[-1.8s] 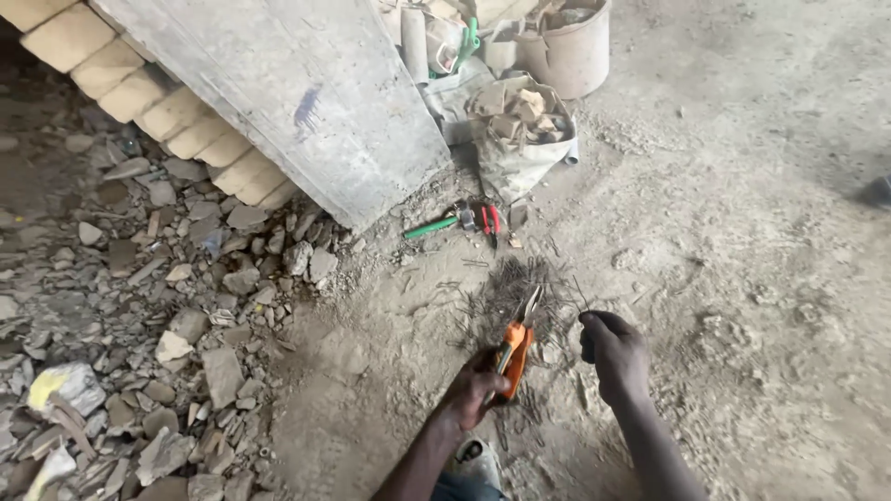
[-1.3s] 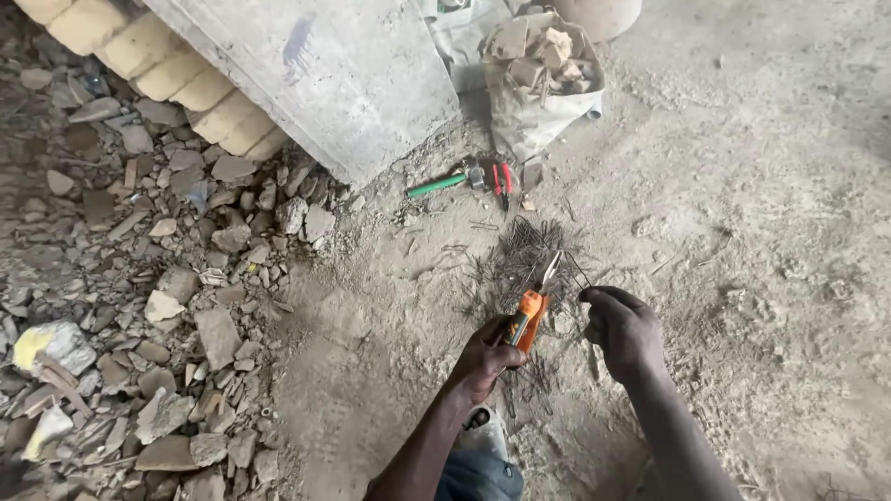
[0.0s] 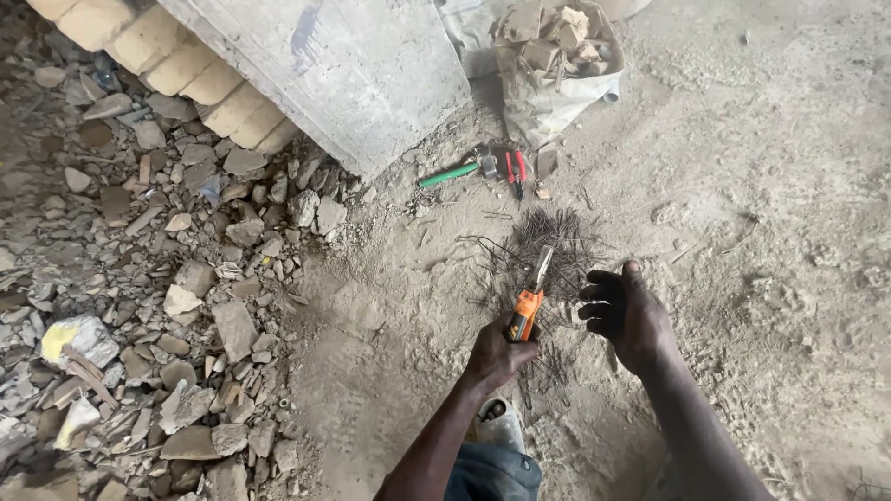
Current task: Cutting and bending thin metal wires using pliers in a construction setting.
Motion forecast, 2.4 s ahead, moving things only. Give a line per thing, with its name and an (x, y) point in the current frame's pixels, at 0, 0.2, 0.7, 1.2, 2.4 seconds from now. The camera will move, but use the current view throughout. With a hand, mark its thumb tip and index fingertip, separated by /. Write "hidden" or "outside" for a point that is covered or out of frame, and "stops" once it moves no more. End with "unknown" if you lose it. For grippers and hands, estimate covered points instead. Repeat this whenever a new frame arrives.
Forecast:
thin bent metal wire: (529, 271) (527, 268) (545, 281) (538, 285) (549, 275)
left hand: (538, 353)/(535, 335) (533, 346)/(528, 331) (523, 343)/(522, 323) (521, 336)/(515, 323) (531, 343)/(528, 330)
right hand: (633, 258)/(587, 275) (611, 262)/(571, 281) (581, 285)/(569, 283) (571, 290)/(563, 284) (593, 253)/(579, 259)

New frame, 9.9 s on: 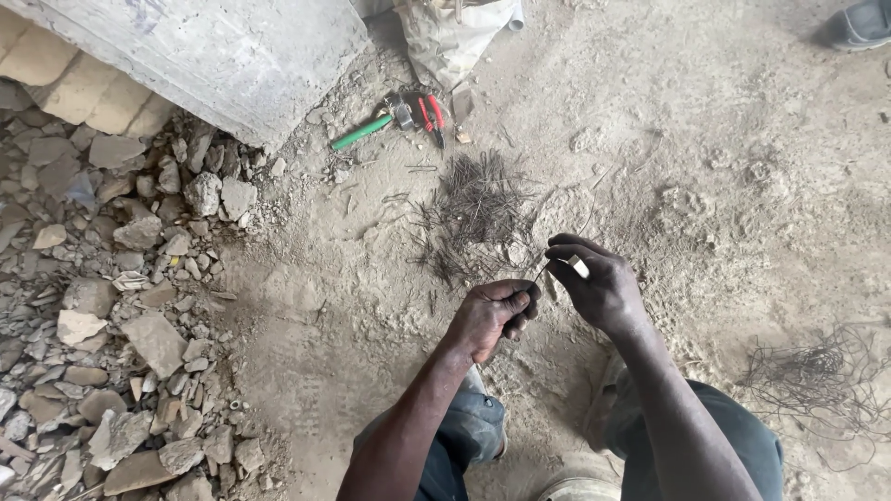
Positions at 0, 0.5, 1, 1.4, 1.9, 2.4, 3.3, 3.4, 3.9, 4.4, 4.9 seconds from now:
orange-handled pliers: (581, 270) (572, 274) (556, 322) (566, 321) (566, 302) (559, 306) (582, 282) (584, 285) (577, 288) (580, 287) (573, 293)
thin bent metal wire: (540, 273) (531, 268) (523, 281) (525, 287) (541, 257) (542, 287) (569, 291) (574, 294) (556, 288) (563, 288) (558, 279)
left hand: (527, 295)/(536, 286) (517, 279)/(527, 276) (505, 266)/(515, 265) (503, 266)/(511, 265) (523, 279)/(528, 280) (529, 285)/(541, 286) (569, 304)/(581, 300) (574, 305)/(585, 300) (545, 294)/(557, 306) (552, 308)/(558, 283) (549, 300)/(560, 268)
right hand: (550, 263)/(546, 254) (543, 275)/(537, 265) (518, 294)/(518, 296) (528, 293)/(530, 300) (544, 263)/(542, 275) (546, 252)/(534, 275) (585, 240)/(571, 271) (588, 240)/(574, 271) (589, 239)/(554, 263) (577, 239)/(567, 263) (567, 247)/(559, 269)

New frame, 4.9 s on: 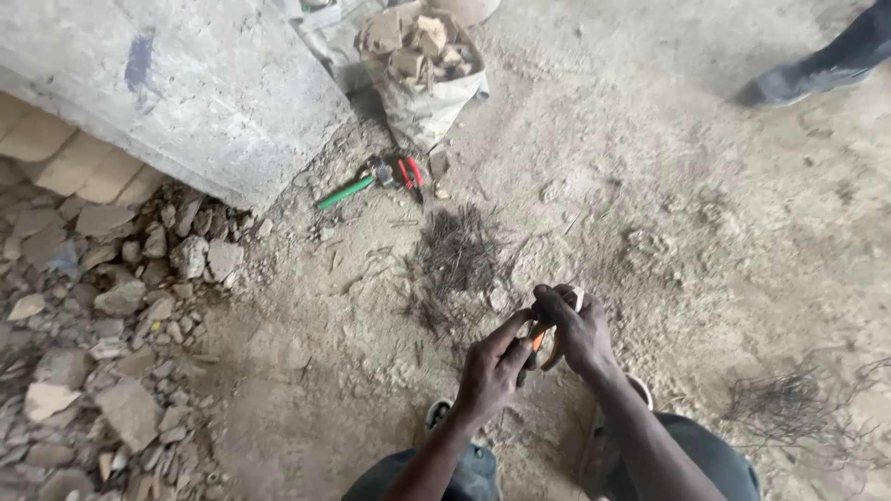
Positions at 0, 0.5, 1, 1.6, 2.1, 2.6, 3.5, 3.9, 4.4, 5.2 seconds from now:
orange-handled pliers: (550, 331) (562, 322) (577, 309) (560, 315) (554, 320) (552, 315) (551, 319) (545, 322) (548, 318) (558, 314)
thin bent metal wire: (535, 319) (536, 319) (518, 311) (514, 304) (514, 310) (527, 317) (528, 320) (521, 324) (522, 312) (525, 293)
left hand: (528, 340)/(536, 309) (521, 347)/(535, 335) (474, 325)/(487, 312) (486, 326)/(495, 303) (488, 335)/(499, 313) (477, 341)/(510, 329) (507, 335)/(511, 370) (515, 336)/(506, 371) (509, 326)/(513, 356) (540, 358)/(529, 345)
right hand: (540, 288)/(536, 310) (545, 278)/(546, 300) (590, 254)/(583, 276) (566, 262)/(560, 282) (558, 268)/(555, 288) (555, 264)/(554, 285) (534, 267)/(537, 291) (534, 271)/(534, 294) (544, 268)/(543, 293) (565, 270)/(559, 285)

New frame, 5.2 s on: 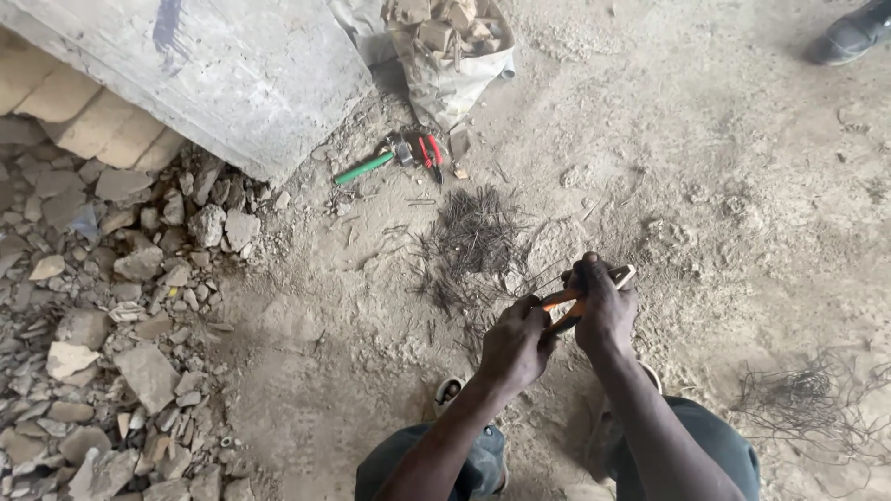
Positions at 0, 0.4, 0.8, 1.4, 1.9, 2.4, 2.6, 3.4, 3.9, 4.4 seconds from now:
orange-handled pliers: (576, 298) (567, 302) (565, 309) (533, 301) (523, 295) (520, 288) (519, 286) (522, 278) stops
thin bent metal wire: (546, 276) (546, 272) (543, 263) (549, 226) (525, 248) (520, 251) (519, 250) (528, 250) (533, 251) (526, 250)
left hand: (554, 342)/(544, 328) (548, 347)/(546, 346) (570, 354)/(559, 336) (524, 362)/(541, 346) (522, 344)/(526, 337) (526, 337)/(529, 327) (524, 330)/(519, 309) (546, 320)/(534, 312) (550, 319)/(528, 310) (547, 324)/(528, 317)
right hand: (587, 253)/(580, 269) (581, 250)/(577, 259) (578, 258)/(575, 253) (592, 239)/(587, 231) (555, 250)/(553, 246) (550, 254)/(547, 250) (552, 253)/(548, 249) (663, 228)/(614, 224) (633, 227)/(592, 234) (610, 228)/(571, 237)

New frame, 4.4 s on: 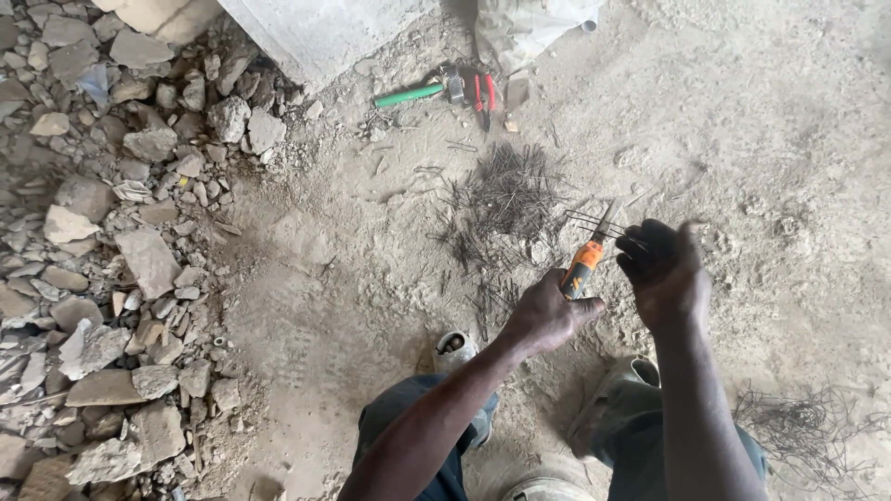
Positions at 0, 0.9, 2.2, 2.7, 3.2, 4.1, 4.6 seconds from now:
orange-handled pliers: (589, 256) (533, 250) (490, 324) hidden hidden (519, 392) (556, 385)
thin bent metal wire: (597, 225) (544, 225) hidden hidden hidden hidden hidden
thin bent metal wire: hidden hidden hidden hidden outside (727, 459) (710, 425)
left hand: (602, 307)/(576, 294) (536, 295)/(525, 281) (488, 358)/(490, 343) unknown
right hand: (696, 223)/(646, 223) (583, 201)/(545, 204) (709, 333)/(711, 329) (733, 488)/(709, 497) outside outside (736, 445)/(737, 456)

